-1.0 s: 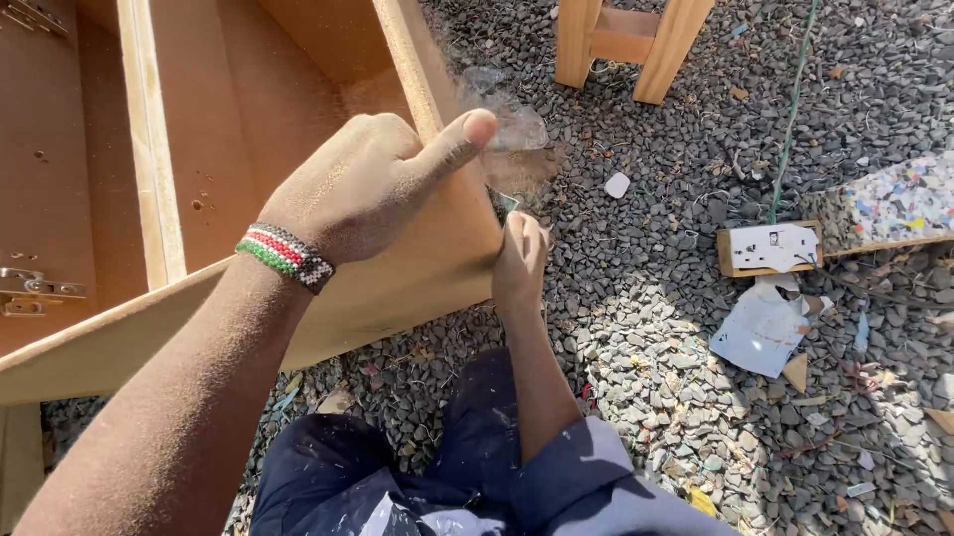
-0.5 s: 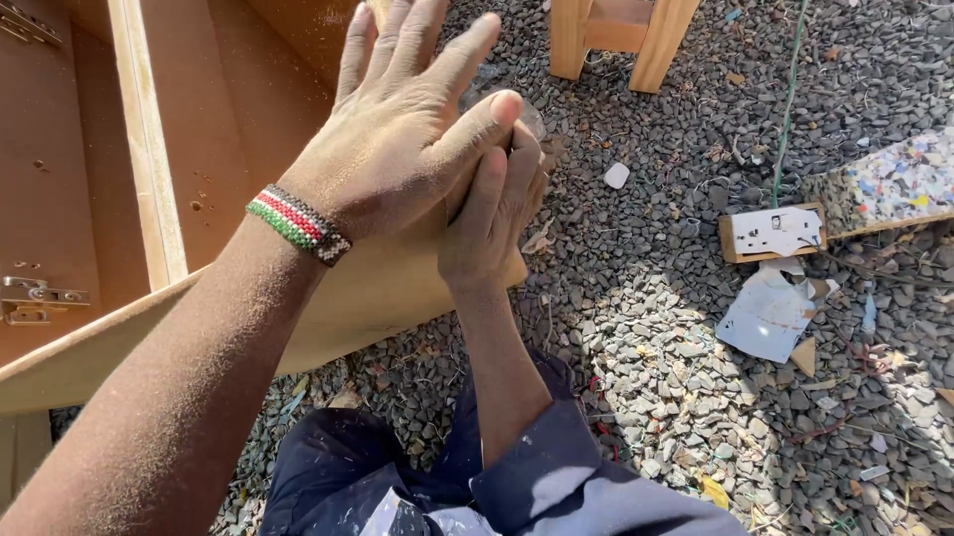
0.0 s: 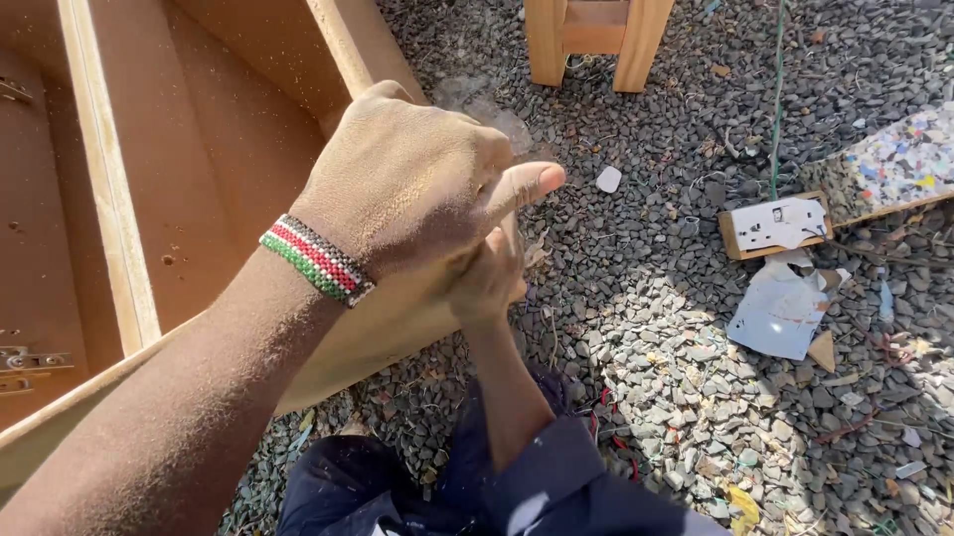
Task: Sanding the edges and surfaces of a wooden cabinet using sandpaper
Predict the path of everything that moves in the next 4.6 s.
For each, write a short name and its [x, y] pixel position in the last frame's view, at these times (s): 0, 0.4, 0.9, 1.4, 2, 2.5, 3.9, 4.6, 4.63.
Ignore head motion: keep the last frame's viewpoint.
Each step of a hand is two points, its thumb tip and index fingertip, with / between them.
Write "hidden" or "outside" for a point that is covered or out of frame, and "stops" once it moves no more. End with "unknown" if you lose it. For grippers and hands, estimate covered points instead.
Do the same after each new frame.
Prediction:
folded sandpaper sheet: [465, 223] [449, 233] [458, 248] [491, 298] [479, 249] [433, 233] [478, 315] [493, 279] [506, 281]
left hand: [557, 166]/[464, 196] [458, 71]/[562, 75] [403, 32]/outside [457, 172]/[456, 187] [602, 207]/[509, 233] [577, 151]/[577, 180] [500, 248]/[471, 226] [464, 331]/[458, 330] [460, 330]/[455, 325]
right hand: [475, 217]/[486, 224] [450, 222]/[477, 225] [457, 218]/[473, 199] [525, 267]/[502, 286] [446, 288]/[496, 249] [424, 303]/[470, 234] [466, 353]/[497, 297] [466, 312]/[502, 279] [478, 318]/[514, 281]

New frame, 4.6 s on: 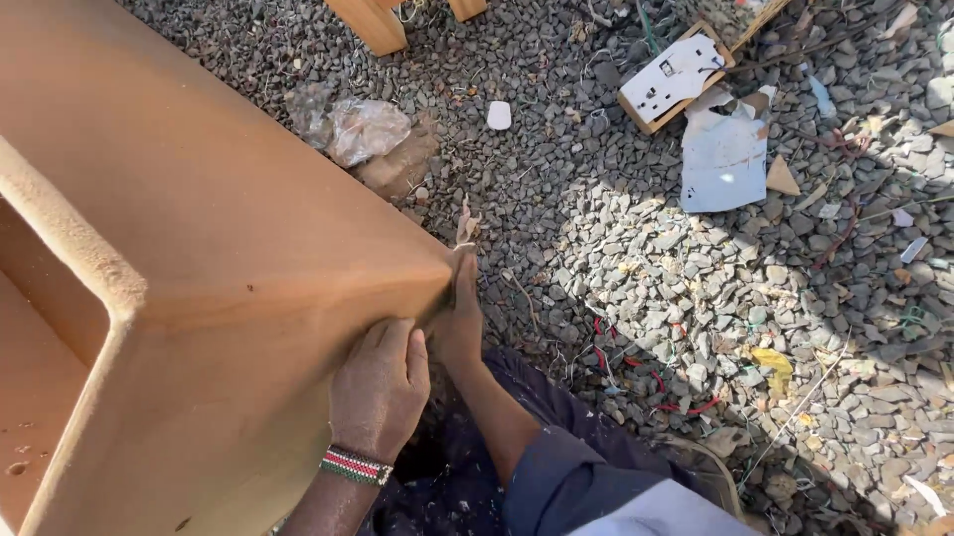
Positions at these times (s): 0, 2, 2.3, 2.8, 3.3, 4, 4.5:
folded sandpaper sheet: [456, 268] hidden [449, 295] [456, 279] hidden hidden [470, 267]
left hand: [419, 343]/[416, 339] [412, 358]/[416, 325] [408, 352]/[414, 336] [413, 340]/[420, 331] [419, 339]/[429, 326] [287, 414]/[290, 396] [234, 269]/[256, 304]
right hand: [447, 316]/[463, 264] [442, 310]/[452, 281] [427, 319]/[462, 272] [459, 328]/[465, 266] [465, 319]/[447, 264] [451, 339]/[432, 285] [487, 263]/[487, 226]

